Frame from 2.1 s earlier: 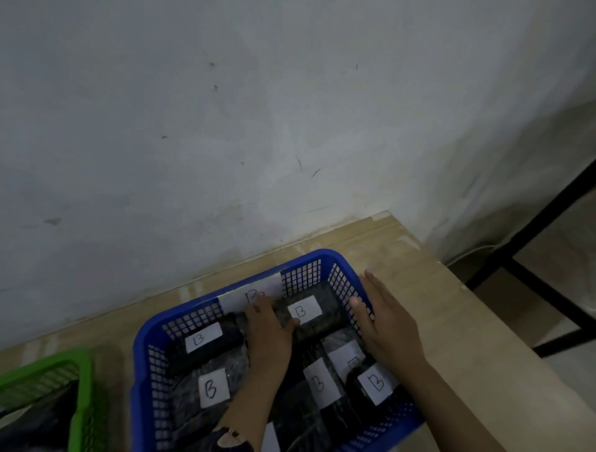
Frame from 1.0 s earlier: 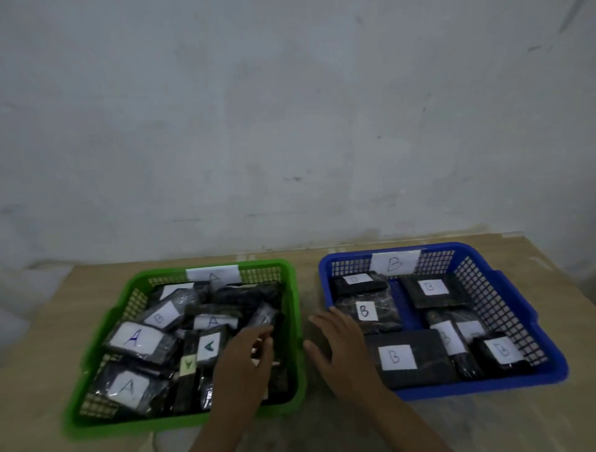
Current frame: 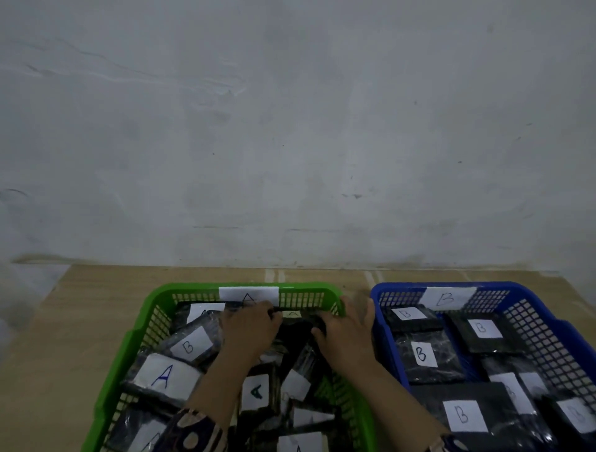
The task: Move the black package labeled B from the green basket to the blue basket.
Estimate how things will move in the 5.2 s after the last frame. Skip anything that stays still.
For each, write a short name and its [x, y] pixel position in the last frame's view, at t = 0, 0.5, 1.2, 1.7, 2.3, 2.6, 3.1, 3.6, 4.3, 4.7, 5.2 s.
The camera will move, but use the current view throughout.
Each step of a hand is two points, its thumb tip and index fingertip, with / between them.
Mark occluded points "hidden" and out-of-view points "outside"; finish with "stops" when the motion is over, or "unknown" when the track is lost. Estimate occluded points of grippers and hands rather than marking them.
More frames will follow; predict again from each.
black package with yellowish A label: [293, 318] [295, 322] [297, 332] stops
slim black package with white A label: hidden hidden [270, 323] [304, 306] [306, 316] stops
long wrapped black package labeled B: [300, 377] [300, 377] [300, 377] [300, 377] [300, 377] [300, 377] [304, 395] [312, 375] [409, 384] [459, 401] [503, 375]
left hand: [277, 306]/[271, 309] [272, 321]/[281, 319] [253, 315]/[253, 306] [287, 297]/[278, 306] [258, 336]/[260, 327] [262, 366]/[267, 349] [251, 375]/[258, 368] [264, 357]/[274, 365] [353, 368]/[352, 350] [395, 369]/[402, 367] [457, 361]/[456, 349]
right hand: [311, 318]/[316, 307] [329, 338]/[314, 318] [339, 339]/[328, 315] [339, 334]/[329, 314] [324, 357]/[305, 341] [324, 382]/[290, 346] [330, 376]/[308, 351] [343, 356]/[329, 339] [459, 361]/[448, 341] [508, 390]/[501, 373] [556, 369]/[544, 348]

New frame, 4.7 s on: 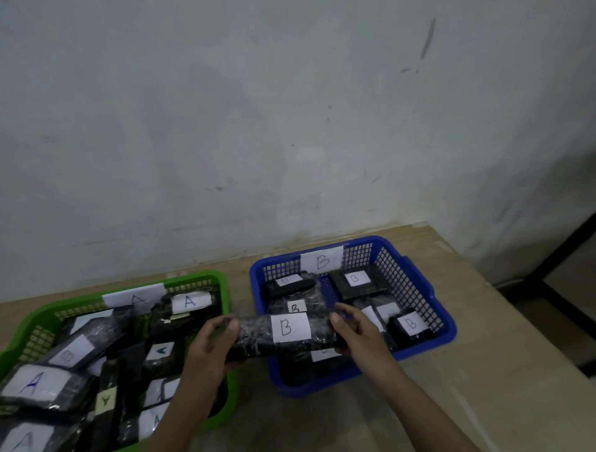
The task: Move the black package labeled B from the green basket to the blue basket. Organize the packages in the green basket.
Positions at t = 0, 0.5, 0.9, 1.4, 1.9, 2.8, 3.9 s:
long wrapped black package labeled B: [288, 331] [330, 305] [343, 310] [328, 350] stops
small flat black package labeled A: [173, 388] [173, 388] [173, 388] [173, 388] [173, 388] [179, 385] [196, 334]
left hand: [235, 319]/[240, 316] [293, 302]/[290, 293] [298, 311]/[291, 298] [284, 332]/[275, 305] [288, 346]/[282, 318] [150, 405]/[158, 390] [159, 393]/[171, 389]
right hand: [332, 314]/[331, 303] [371, 290]/[369, 278] [381, 294]/[381, 281] [365, 329]/[364, 321] [355, 347]/[355, 317] [189, 367]/[198, 358] [212, 326]/[216, 313]

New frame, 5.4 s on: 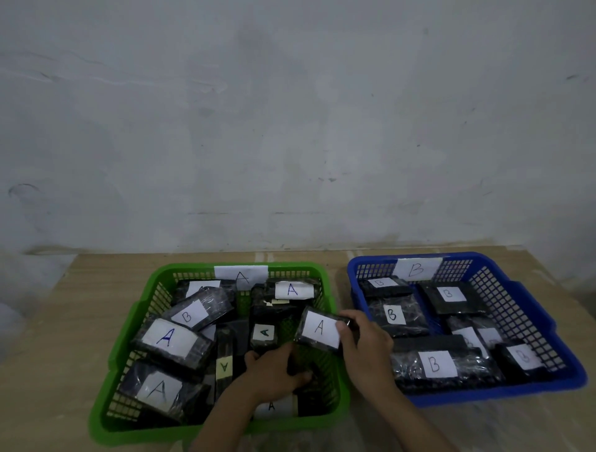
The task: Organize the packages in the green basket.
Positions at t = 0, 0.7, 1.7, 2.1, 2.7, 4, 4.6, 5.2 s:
small flat black package labeled A: [322, 329] [332, 319] [295, 333] stops
small black cube package labeled A: hidden [311, 368] [250, 334] [247, 333] [249, 347] [296, 334] [309, 362] [306, 364]
left hand: [310, 369]/[303, 348] [294, 343]/[305, 342] [243, 327]/[239, 315] [241, 328]/[237, 314] [238, 334]/[239, 319] [286, 331]/[288, 316] [308, 352]/[299, 353] [294, 351]/[298, 345]
right hand: [338, 319]/[336, 313] [349, 314]/[349, 306] [300, 327]/[302, 321] [314, 342]/[307, 325] [290, 352]/[284, 338] [324, 323]/[317, 318] [326, 330]/[318, 319] [327, 333]/[317, 320]

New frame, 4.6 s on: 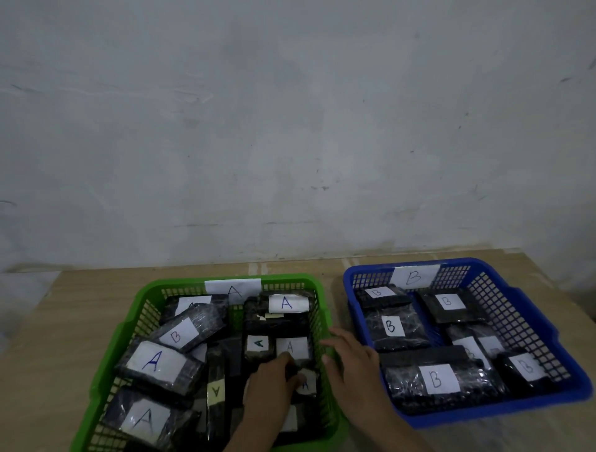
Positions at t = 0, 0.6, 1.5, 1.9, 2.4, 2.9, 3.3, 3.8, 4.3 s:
thin black package with yellow A label: [216, 392] [216, 392] [250, 384] [266, 380] [298, 384] [272, 391] stops
thick wrapped package with blue A label: [160, 365] [160, 365] [160, 365] [160, 365] [160, 365] [156, 362] [170, 358] [211, 342] [284, 341]
left hand: [304, 370]/[295, 371] [290, 370]/[294, 362] [231, 381]/[220, 356] [271, 391]/[276, 359] [286, 386]/[297, 369] [179, 373]/[180, 370] [155, 371]/[136, 347] [189, 339]/[169, 324] [276, 328]/[273, 318]
right hand: [322, 348]/[314, 335] [323, 351]/[313, 337] [304, 352]/[296, 337] [328, 362]/[312, 327] [321, 356]/[312, 330] [304, 361]/[296, 342] [199, 373]/[208, 340] [226, 356]/[242, 329] [318, 342]/[318, 320]

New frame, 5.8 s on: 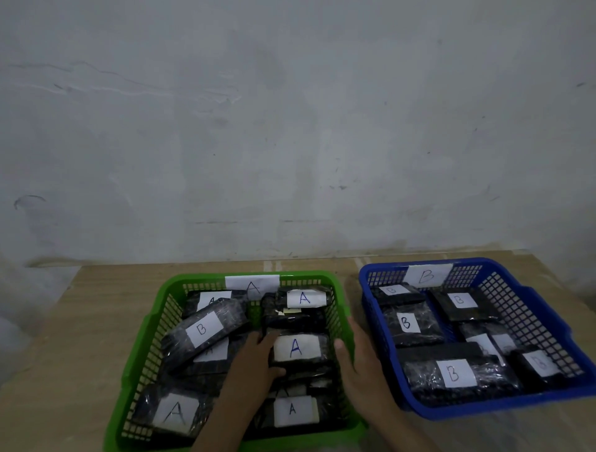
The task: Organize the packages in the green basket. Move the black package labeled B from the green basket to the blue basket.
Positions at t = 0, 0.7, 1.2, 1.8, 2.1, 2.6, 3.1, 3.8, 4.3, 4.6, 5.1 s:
bubble-wrapped black package labeled B: [205, 330] [205, 330] [203, 326] [212, 329] [251, 317] [404, 333] [459, 320] [462, 298] stops
left hand: [285, 363]/[278, 321] [263, 353]/[255, 324] [194, 336]/[187, 319] [193, 329]/[186, 307] [224, 305]/[224, 297] [367, 327]/[362, 304] [425, 319]/[424, 298] [442, 292]/[426, 280] [463, 294]/[451, 292] [467, 302]/[459, 293] [332, 348]/[332, 334]
right hand: [334, 336]/[344, 310] [320, 339]/[334, 309] [279, 316]/[278, 297] [234, 318]/[237, 297] [278, 304]/[278, 287] [427, 327]/[436, 307] [510, 326]/[510, 307] [525, 312]/[545, 297] [532, 310]/[544, 296] [529, 319]/[507, 294] [360, 350]/[359, 319]

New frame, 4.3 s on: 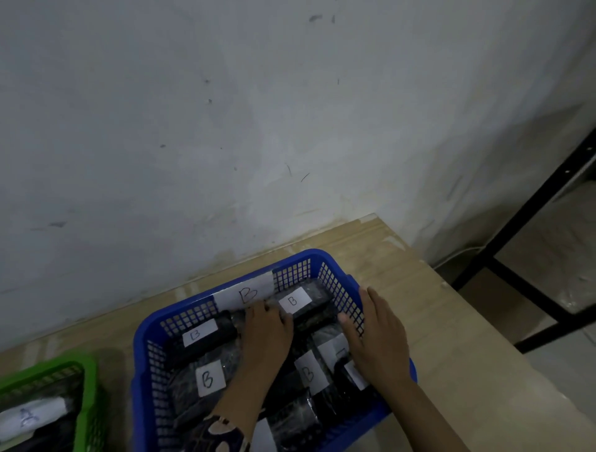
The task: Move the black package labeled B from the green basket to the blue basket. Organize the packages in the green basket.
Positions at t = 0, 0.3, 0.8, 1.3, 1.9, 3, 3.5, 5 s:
left hand: [284, 307]/[278, 304] [257, 340]/[254, 324] outside outside outside outside outside outside
right hand: [343, 312]/[363, 283] [299, 361]/[313, 302] outside/[84, 440] outside outside/[29, 451] outside outside outside

